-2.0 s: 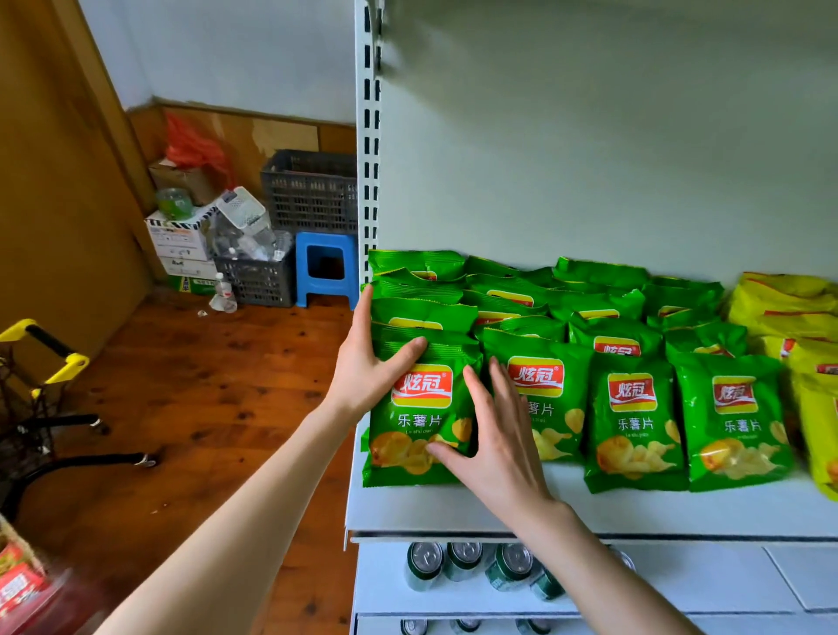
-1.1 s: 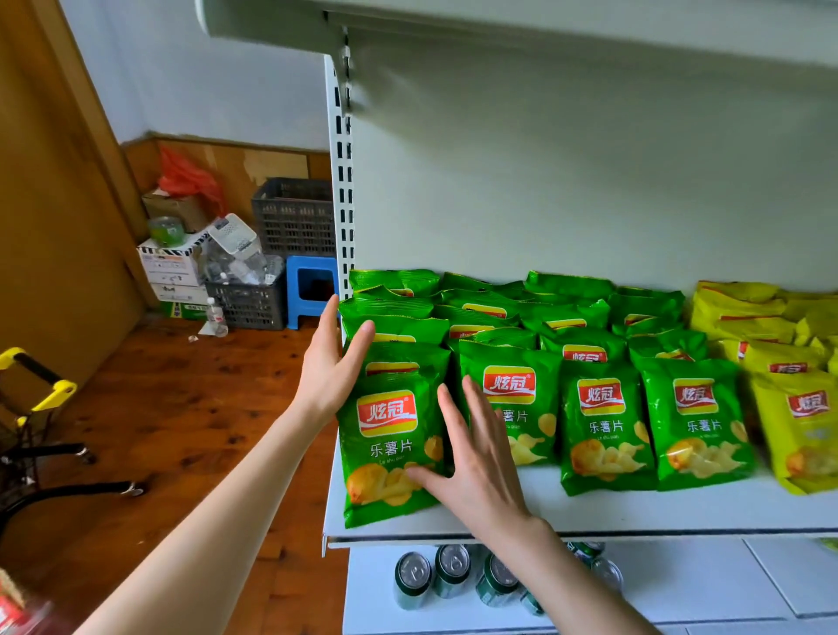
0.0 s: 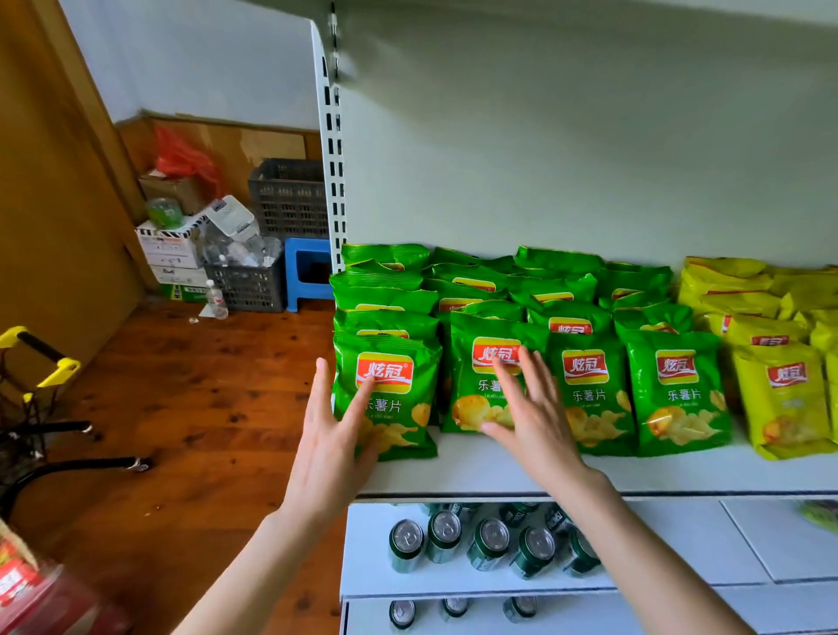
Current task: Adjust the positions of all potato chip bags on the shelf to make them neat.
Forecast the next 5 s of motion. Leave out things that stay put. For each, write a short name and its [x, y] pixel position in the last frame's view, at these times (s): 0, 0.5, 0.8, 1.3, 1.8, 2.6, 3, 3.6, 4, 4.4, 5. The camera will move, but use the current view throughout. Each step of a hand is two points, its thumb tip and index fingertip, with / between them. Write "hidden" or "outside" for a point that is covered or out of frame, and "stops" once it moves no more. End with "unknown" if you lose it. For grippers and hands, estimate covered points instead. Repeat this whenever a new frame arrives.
green potato chip bag: [680, 393] [680, 393] [680, 393] [680, 393] [680, 393] [660, 379] [659, 379] [659, 379] [662, 385] [658, 380] [669, 383]
left hand: [372, 444]/[372, 374] [378, 446]/[366, 376] [381, 440]/[362, 378] [549, 439]/[536, 379] [578, 425]/[556, 381] [642, 414]/[615, 356] [643, 411]/[610, 365] [639, 402]/[606, 362] [645, 398]/[606, 365] [648, 401]/[606, 367] [636, 385]/[585, 360]
right hand: [476, 415]/[498, 340] [479, 413]/[490, 345] [560, 394]/[566, 347] [580, 419]/[583, 359] [669, 395]/[663, 358] [691, 346]/[660, 335] [650, 280]/[654, 268] [668, 280]/[669, 263] [661, 398]/[682, 340] [654, 397]/[677, 330] [672, 389]/[697, 325]

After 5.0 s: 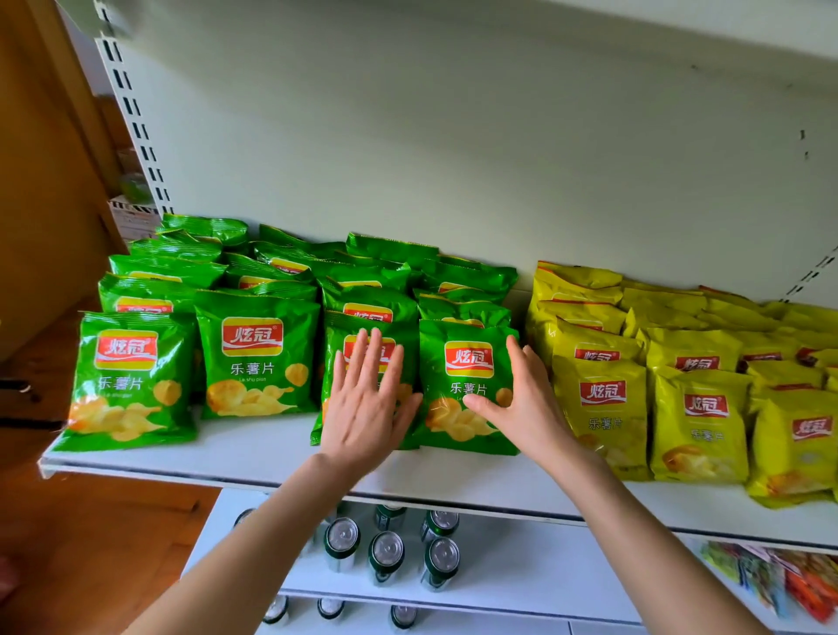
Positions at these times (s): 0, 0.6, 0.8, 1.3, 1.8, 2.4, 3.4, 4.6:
left hand: [418, 383]/[393, 354] [374, 272]/[377, 255] [389, 277]/[392, 267] [380, 245]/[392, 240] [381, 243]/[386, 240] [374, 247]/[375, 248] [437, 417]/[437, 375] [407, 395]/[396, 364]
right hand: [463, 392]/[511, 329] [388, 385]/[409, 368] [384, 391]/[411, 369] [385, 389]/[414, 363] [386, 389]/[415, 364] [388, 386]/[416, 368] [480, 271]/[502, 266] [456, 369]/[469, 332]

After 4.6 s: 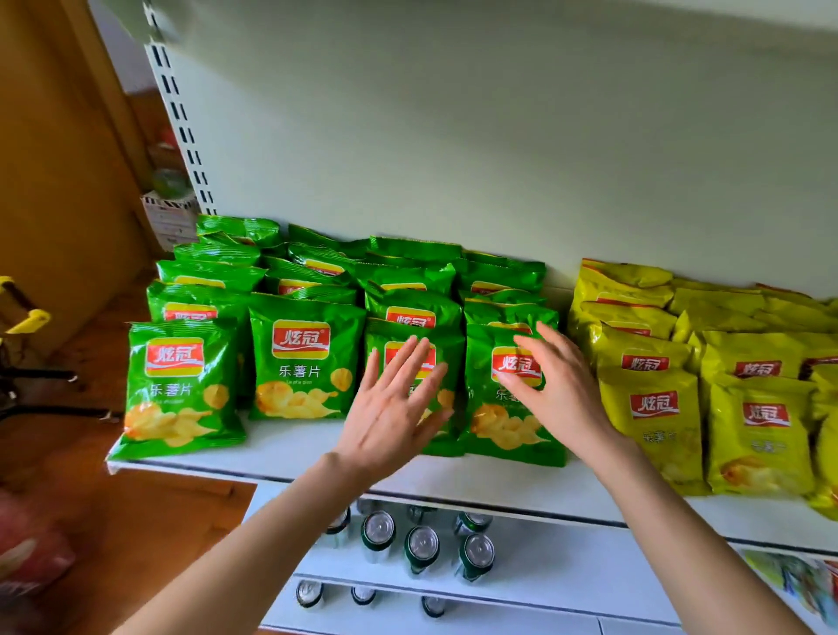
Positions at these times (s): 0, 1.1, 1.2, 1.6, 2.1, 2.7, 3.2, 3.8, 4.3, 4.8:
left hand: [452, 399]/[437, 366] [371, 425]/[381, 382] [362, 432]/[372, 386] [360, 431]/[370, 381] [360, 430]/[369, 381] [360, 432]/[367, 387] [302, 425]/[315, 379] [180, 346]/[157, 273] [184, 287]/[194, 227] [193, 286]/[181, 217]
right hand: [499, 372]/[511, 333] [403, 242]/[408, 243] [355, 261]/[361, 257] [344, 272]/[341, 267] [329, 258]/[330, 258] [348, 254]/[344, 241] [375, 264]/[374, 248] [166, 389]/[257, 333] [181, 373]/[268, 329] [182, 372]/[265, 325]

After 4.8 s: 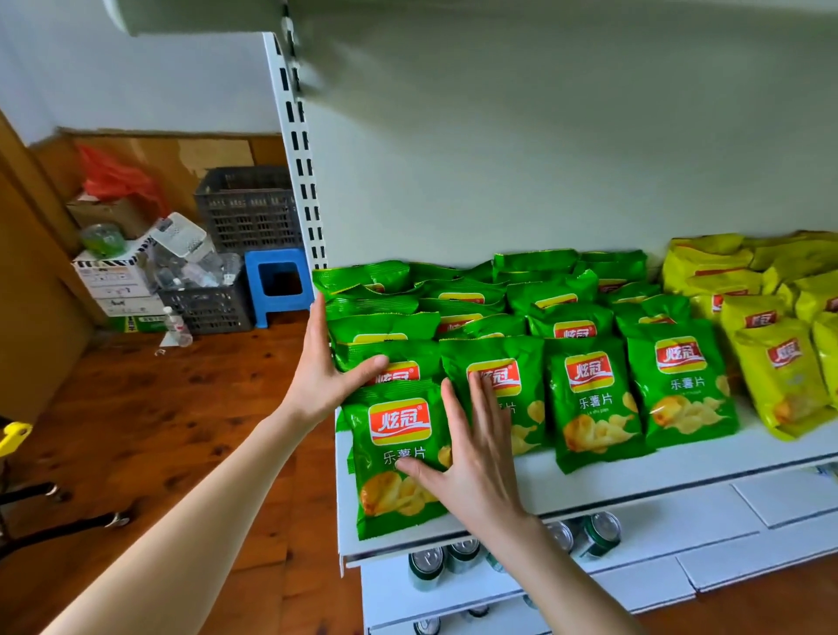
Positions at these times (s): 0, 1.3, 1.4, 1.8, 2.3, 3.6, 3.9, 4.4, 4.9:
left hand: [390, 353]/[333, 281] [376, 421]/[326, 367] [424, 458]/[377, 384] [407, 479]/[420, 389] [415, 482]/[420, 391] [574, 451]/[581, 381] [573, 449]/[580, 380] [606, 433]/[576, 386] [572, 432]/[529, 390]
right hand: [397, 445]/[450, 373] [455, 441]/[488, 387] [497, 428]/[521, 380] [508, 433]/[519, 364] [574, 416]/[592, 359] [653, 414]/[674, 342] [645, 411]/[667, 340] [651, 413]/[679, 340] [652, 420]/[678, 351]

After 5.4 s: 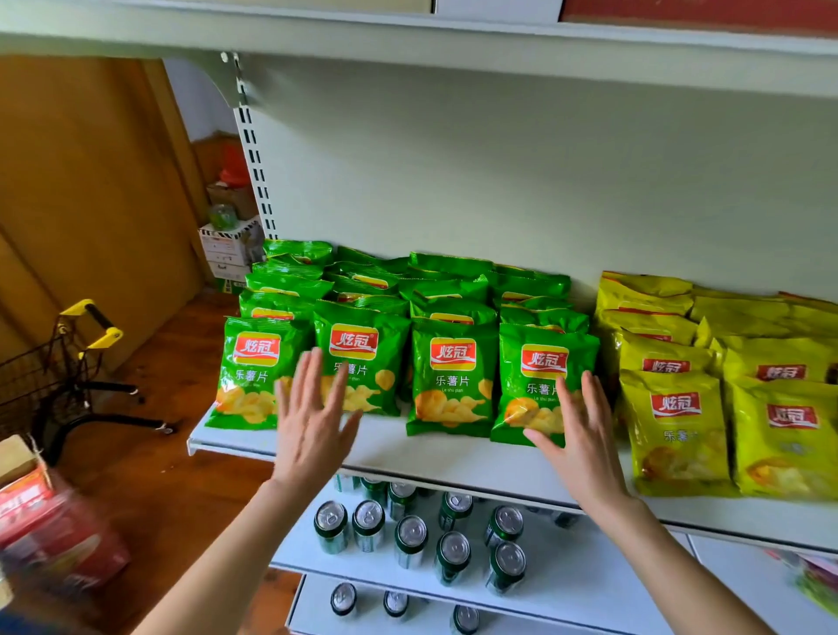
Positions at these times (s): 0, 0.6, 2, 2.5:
left hand: [358, 415]/[340, 364] [309, 417]/[275, 371] [453, 448]/[437, 410] [750, 561]/[726, 518]
right hand: [527, 435]/[559, 380] [524, 433]/[548, 393] [615, 390]/[624, 381] outside

